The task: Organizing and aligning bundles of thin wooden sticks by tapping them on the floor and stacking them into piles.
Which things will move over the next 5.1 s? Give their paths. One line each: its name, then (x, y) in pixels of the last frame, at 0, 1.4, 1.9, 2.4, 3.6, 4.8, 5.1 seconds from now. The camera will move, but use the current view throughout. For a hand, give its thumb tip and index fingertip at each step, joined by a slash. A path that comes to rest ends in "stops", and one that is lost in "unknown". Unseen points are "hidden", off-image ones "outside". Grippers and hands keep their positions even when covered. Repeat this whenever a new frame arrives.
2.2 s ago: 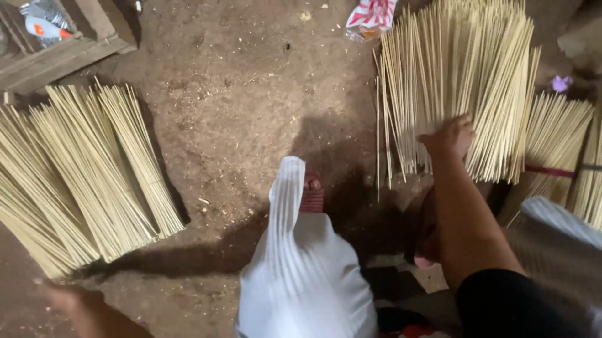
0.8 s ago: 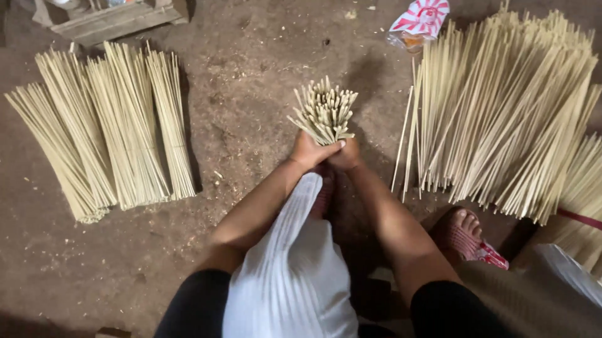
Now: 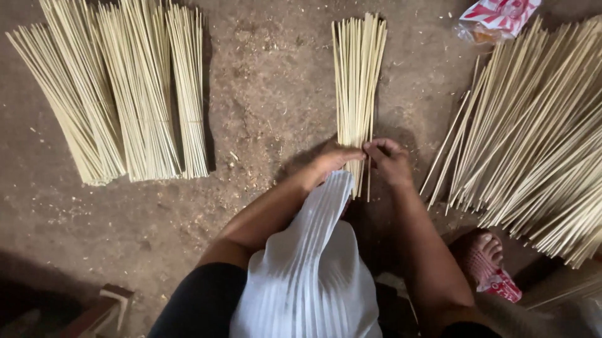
bundle of thin wooden sticks: (356, 99) (347, 107) (348, 107) (351, 106) (346, 106) stops
handful of thin wooden sticks: hidden (393, 105) (390, 114) (390, 113) (389, 107) (381, 107) (382, 104)
left hand: (365, 161)/(359, 147) (362, 166)/(355, 159) (363, 167)/(356, 159) (364, 163)/(357, 159) (356, 169)/(355, 155) (352, 167)/(349, 155) (348, 167)/(344, 156)
right hand: (368, 144)/(370, 143) (375, 149)/(375, 151) (365, 151)/(369, 154) (370, 155)/(371, 155) (372, 147)/(373, 153) (353, 152)/(366, 143) (355, 154)/(368, 147)

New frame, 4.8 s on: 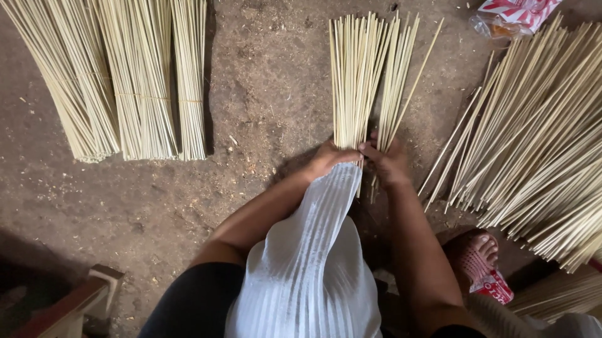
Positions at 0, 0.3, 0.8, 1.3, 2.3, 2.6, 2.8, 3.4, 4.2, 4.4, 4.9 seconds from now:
handful of thin wooden sticks: (393, 99) (394, 95) (394, 98) (393, 97) (389, 93) (409, 102) (408, 104) (405, 104) (399, 102) (392, 100) (394, 102)
right hand: (361, 144)/(375, 136) (362, 146)/(375, 139) (367, 144)/(380, 138) (366, 145)/(375, 143) (372, 145)/(381, 141) (376, 152)/(382, 145) (368, 135)/(384, 144) (364, 142)/(371, 147) (366, 151)/(375, 143) (367, 147)/(377, 143) (364, 141)/(373, 136)

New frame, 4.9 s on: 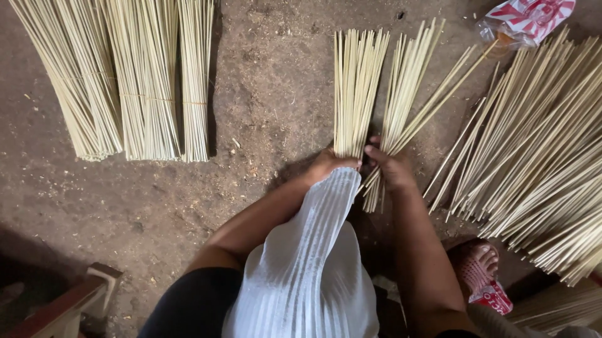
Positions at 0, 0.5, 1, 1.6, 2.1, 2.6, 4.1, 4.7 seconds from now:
bundle of thin wooden sticks: (356, 102) (352, 100) (353, 102) (353, 104) (351, 103) (350, 104) (348, 106) (278, 71)
handful of thin wooden sticks: (399, 111) (402, 110) (396, 104) (394, 111) (391, 112) (389, 114) (386, 112) (382, 20)
left hand: (355, 167)/(353, 153) (350, 162)/(346, 148) (353, 171)/(348, 152) (356, 173)/(349, 156) (346, 169)/(341, 148) (347, 172)/(340, 152) (350, 169)/(344, 157) (320, 143)/(314, 137)
right hand: (368, 149)/(377, 143) (379, 158)/(387, 151) (368, 157)/(378, 152) (370, 160)/(381, 156) (368, 160)/(375, 154) (353, 157)/(392, 151) (361, 163)/(373, 155) (349, 112)/(367, 98)

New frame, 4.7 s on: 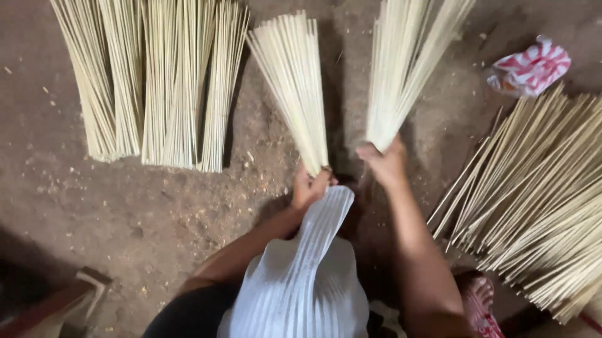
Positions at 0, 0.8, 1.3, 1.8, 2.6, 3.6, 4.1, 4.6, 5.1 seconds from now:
bundle of thin wooden sticks: (299, 99) (380, 117) (382, 156) (372, 156) (387, 164) (384, 156) (385, 153) (392, 146) (393, 147)
handful of thin wooden sticks: (400, 66) (339, 81) stops
handful of thin wooden sticks: hidden hidden (415, 151) (417, 168) (429, 170) (426, 160) (431, 157) (430, 147) (427, 147)
left hand: (332, 169)/(326, 162) (380, 176)/(369, 169) (396, 199)/(371, 180) (384, 206)/(363, 181) (387, 211)/(376, 195) (388, 197)/(370, 180) (413, 190)/(392, 178) (396, 187)/(379, 176) (393, 188)/(374, 175)
right hand: (362, 143)/(380, 132) (401, 144)/(398, 137) (395, 194)/(393, 198) (401, 197)/(397, 197) (394, 196)/(396, 196) (393, 186)/(395, 187) (402, 188)/(406, 185) (398, 175)/(410, 172) (398, 182)/(408, 177)

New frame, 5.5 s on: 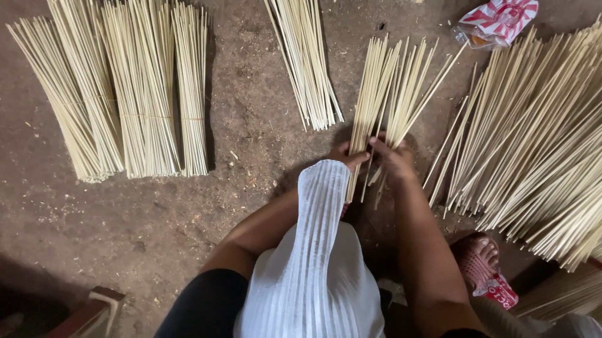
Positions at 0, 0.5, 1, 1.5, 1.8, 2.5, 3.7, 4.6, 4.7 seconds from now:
handful of thin wooden sticks: (404, 111) (407, 111) (400, 111) (407, 109) (400, 111) (394, 113) stops
left hand: (370, 156)/(360, 146) (368, 156)/(362, 152) (368, 156)/(361, 152) (366, 156)/(357, 151) (369, 156)/(361, 150) (367, 154)/(361, 148) (363, 154)/(358, 149) (354, 154)/(352, 151) (354, 155)/(352, 151)
right hand: (373, 144)/(383, 141) (389, 147)/(395, 142) (372, 146)/(382, 141) (386, 154)/(391, 146) (371, 151)/(381, 145) (372, 153)/(383, 149) stops

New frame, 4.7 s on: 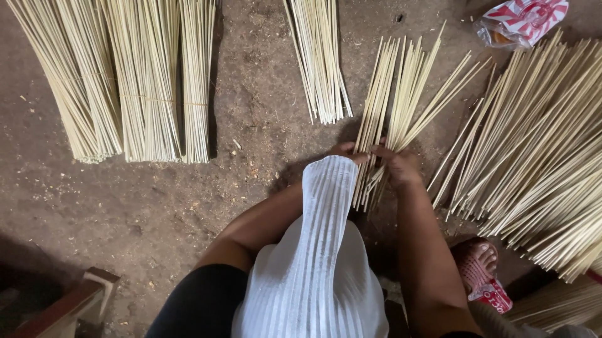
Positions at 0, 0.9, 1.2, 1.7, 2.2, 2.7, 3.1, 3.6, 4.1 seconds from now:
bundle of thin wooden sticks: (374, 119) (372, 118) (373, 119) (373, 121) (373, 124) (373, 127) (267, 30) (290, 30) hidden
handful of thin wooden sticks: (404, 115) (404, 115) (403, 115) (398, 114) (398, 115) (394, 114) (367, 47) (322, 38) (322, 38)
left hand: (362, 152)/(359, 148) (367, 149)/(366, 146) (365, 148)/(365, 146) (327, 157)/(332, 155) (349, 151)/(354, 151) (353, 145)/(361, 145) (286, 87)/(292, 82) (294, 69)/(298, 66) (340, 101)/(347, 101)
right hand: (377, 155)/(389, 148) (371, 148)/(383, 143) (369, 153)/(390, 147) (371, 145)/(381, 151) (373, 151)/(383, 150) (372, 154)/(383, 153) (339, 83)/(356, 67) (339, 102)/(375, 58) (472, 161)/(507, 162)

